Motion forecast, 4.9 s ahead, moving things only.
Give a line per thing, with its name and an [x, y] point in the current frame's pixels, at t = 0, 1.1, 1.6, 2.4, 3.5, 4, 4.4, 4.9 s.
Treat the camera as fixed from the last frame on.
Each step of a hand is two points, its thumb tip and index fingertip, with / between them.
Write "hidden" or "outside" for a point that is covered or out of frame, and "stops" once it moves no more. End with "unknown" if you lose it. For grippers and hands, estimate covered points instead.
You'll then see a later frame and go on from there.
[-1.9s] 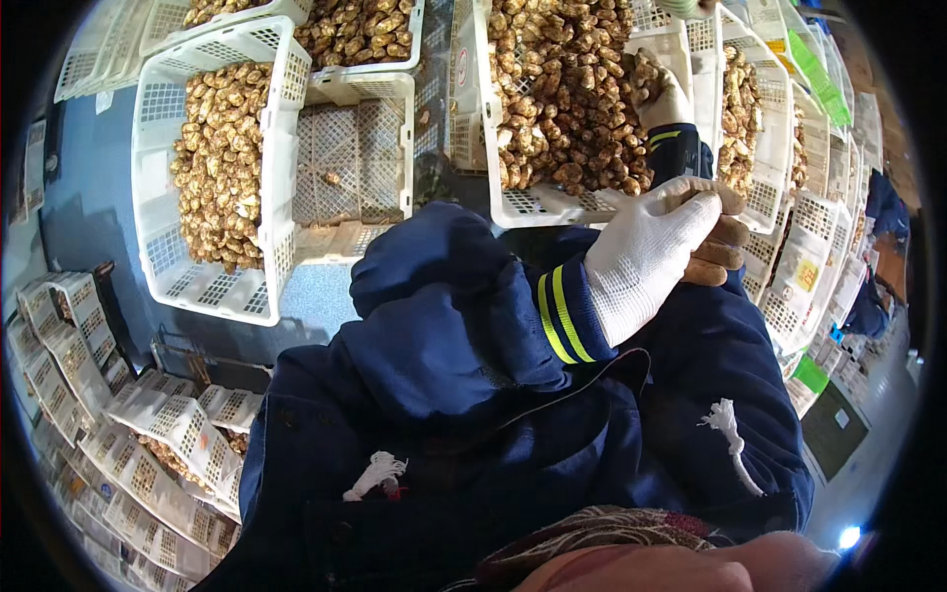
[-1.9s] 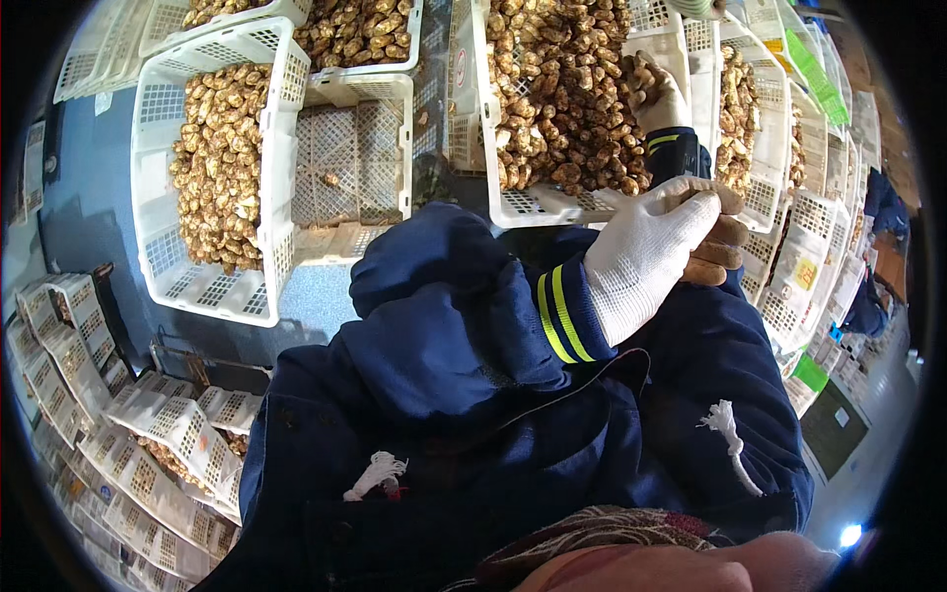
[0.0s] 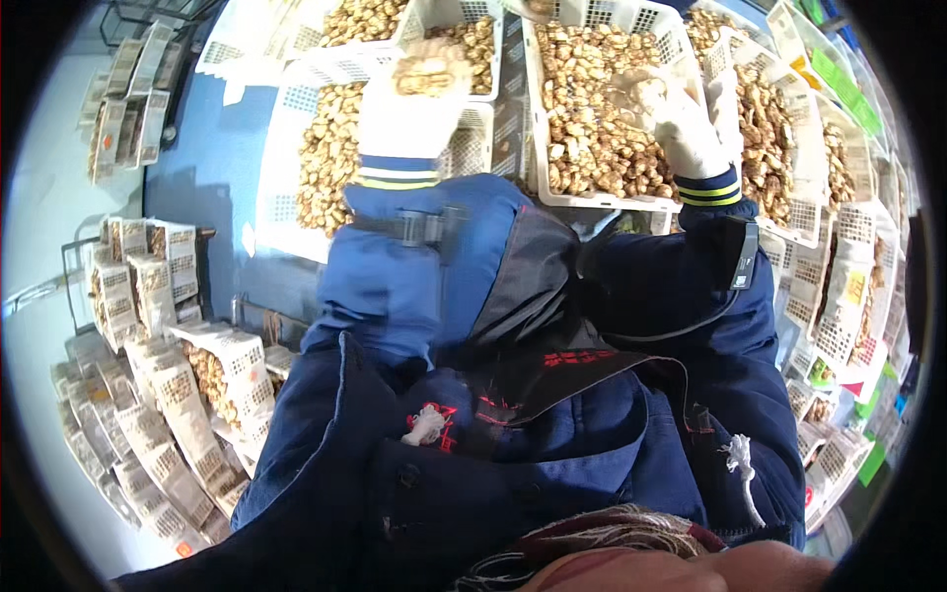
handful of tan tubers: [426, 74] [575, 61] [558, 58] [553, 58] [542, 56] [558, 54] [539, 54] [534, 57]
left hand: [402, 52]/[428, 39] [566, 63]/[572, 45] [542, 28]/[556, 26] [537, 24]/[547, 15] [515, 19]/[533, 12] [524, 33]/[542, 25] [501, 33]/[519, 25] [519, 34]/[535, 28]
right hand: [652, 84]/[632, 65] [709, 123]/[712, 107] [642, 138]/[643, 122] [625, 108]/[623, 106] [583, 106]/[588, 95] unknown

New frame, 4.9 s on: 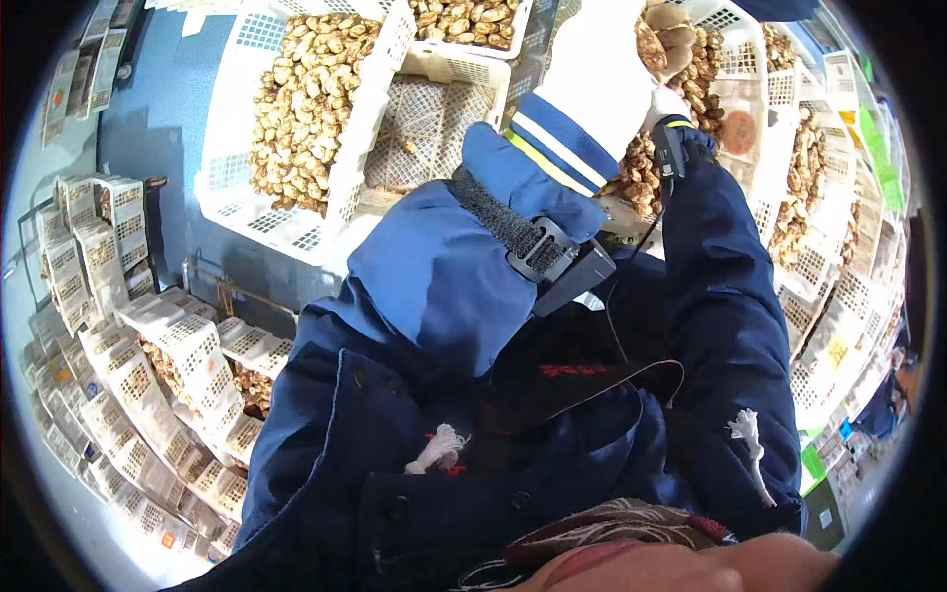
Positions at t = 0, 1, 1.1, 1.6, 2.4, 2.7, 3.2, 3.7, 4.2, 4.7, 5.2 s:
handful of tan tubers: [651, 47] hidden hidden [592, 6] [618, 19] [611, 23] [620, 26] [601, 11] [558, 17] [521, 25] [646, 94]
tan tuber: hidden [401, 38] [367, 57] hidden hidden hidden hidden hidden hidden hidden hidden
small brown tuber: hidden hidden hidden hidden hidden hidden hidden [661, 80] [747, 132] hidden hidden
left hand: [645, 8]/[662, 5] [741, 14]/[783, 19] [750, 1]/[794, 8] outside outside outside outside [627, 12]/outside [716, 98]/[723, 81] [530, 2]/outside [672, 69]/[666, 44]
right hand: [627, 92]/[639, 80] outside outside/[363, 1] [724, 111]/[714, 103] [632, 80]/[639, 71] [628, 72]/[632, 64] [607, 77]/[625, 72] [682, 83]/[665, 61] [719, 113]/[750, 81] [706, 117]/[714, 75] [783, 120]/[744, 64]

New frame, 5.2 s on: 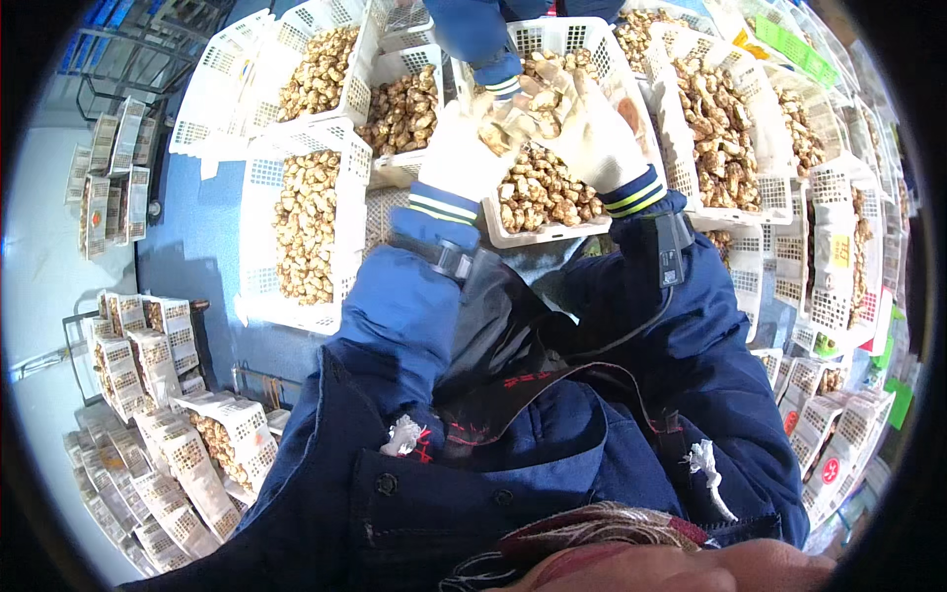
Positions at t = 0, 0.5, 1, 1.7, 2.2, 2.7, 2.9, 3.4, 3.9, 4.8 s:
handful of tan tubers: [497, 136] [518, 146] [500, 144] [487, 135] [487, 142] [292, 206] [271, 245] hidden hidden hidden
left hand: [499, 110]/[499, 94] [491, 105]/[529, 102] [483, 115]/[518, 101] [438, 118]/[473, 104] [453, 118]/[487, 105] [277, 196]/[286, 179] [256, 231]/[263, 214] [327, 170]/[329, 149] [625, 192]/[645, 167] [585, 155]/[619, 146]
right hand: [569, 85]/[537, 71] [549, 102]/[536, 74] [525, 130]/[526, 94] [524, 120]/[514, 87] [509, 133]/[505, 88] [521, 128]/[514, 86] [530, 122]/[527, 81] [580, 124]/[574, 95] [591, 171]/[581, 152] [542, 163]/[558, 151]

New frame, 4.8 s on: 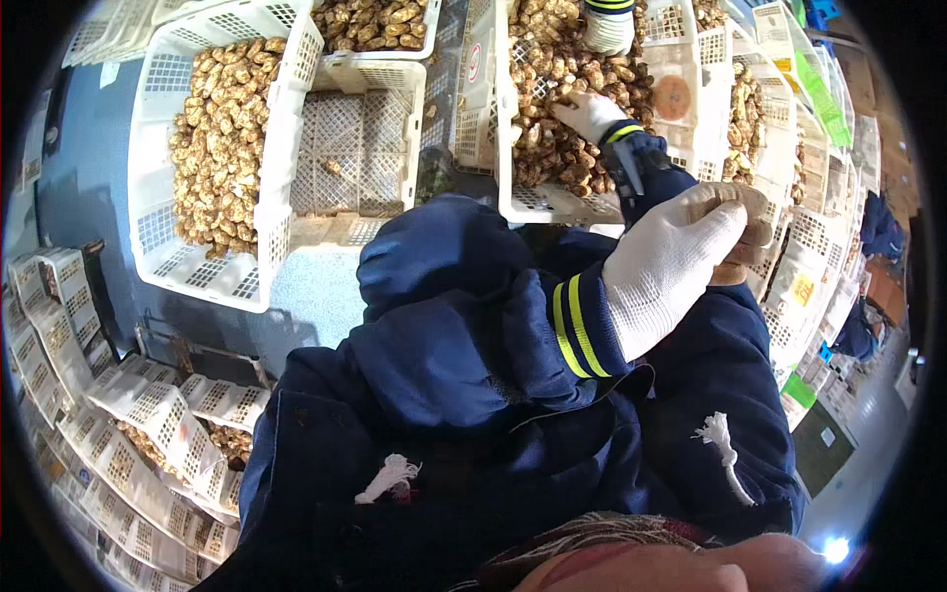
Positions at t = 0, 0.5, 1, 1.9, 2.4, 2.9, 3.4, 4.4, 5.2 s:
left hand: [732, 204]/[758, 207] [715, 187]/[745, 191] [714, 196]/[735, 170] [619, 49]/[640, 30] [603, 27]/[637, 21] [631, 29]/[653, 24] outside outside outside
right hand: [551, 103]/[567, 91] [587, 75]/[606, 58] [656, 66]/[613, 51] [655, 298]/[654, 291] [710, 246]/[711, 233] [690, 71]/[702, 47] [611, 104]/[614, 97] [561, 74]/[559, 61] [524, 68]/[530, 58]

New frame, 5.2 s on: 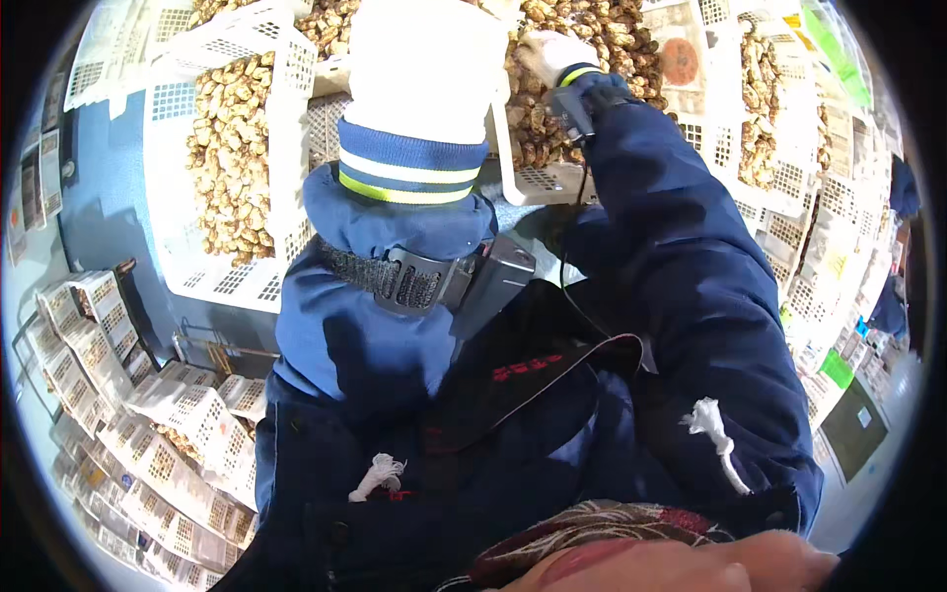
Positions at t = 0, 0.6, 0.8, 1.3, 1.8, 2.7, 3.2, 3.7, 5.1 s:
handful of tan tubers: hidden hidden hidden hidden outside [641, 57] [643, 65] [628, 62] outside
left hand: outside outside outside outside outside [615, 56]/[644, 9] [685, 11]/[679, 23] outside/[661, 10] outside
right hand: [522, 49]/[527, 37] [549, 29]/[538, 16] [505, 63]/[511, 47] [542, 70]/[543, 49] [502, 50]/[511, 45] [713, 76]/[712, 23] [751, 186]/[751, 169] [738, 216]/[747, 199] [574, 114]/[579, 90]

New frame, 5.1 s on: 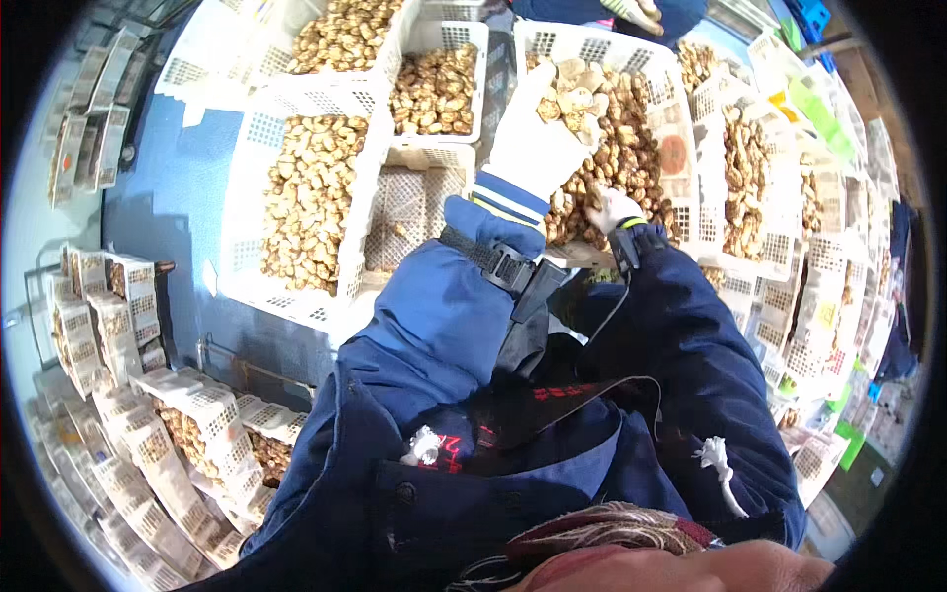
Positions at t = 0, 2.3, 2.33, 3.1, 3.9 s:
left hand: [533, 72]/[560, 63] [503, 120]/[531, 101] [495, 116]/[526, 99] [638, 183]/[651, 174] [671, 249]/[679, 238]
right hand: [587, 204]/[593, 184] [595, 172]/[594, 156] [600, 169]/[598, 152] [654, 179]/[654, 157] [580, 170]/[586, 154]

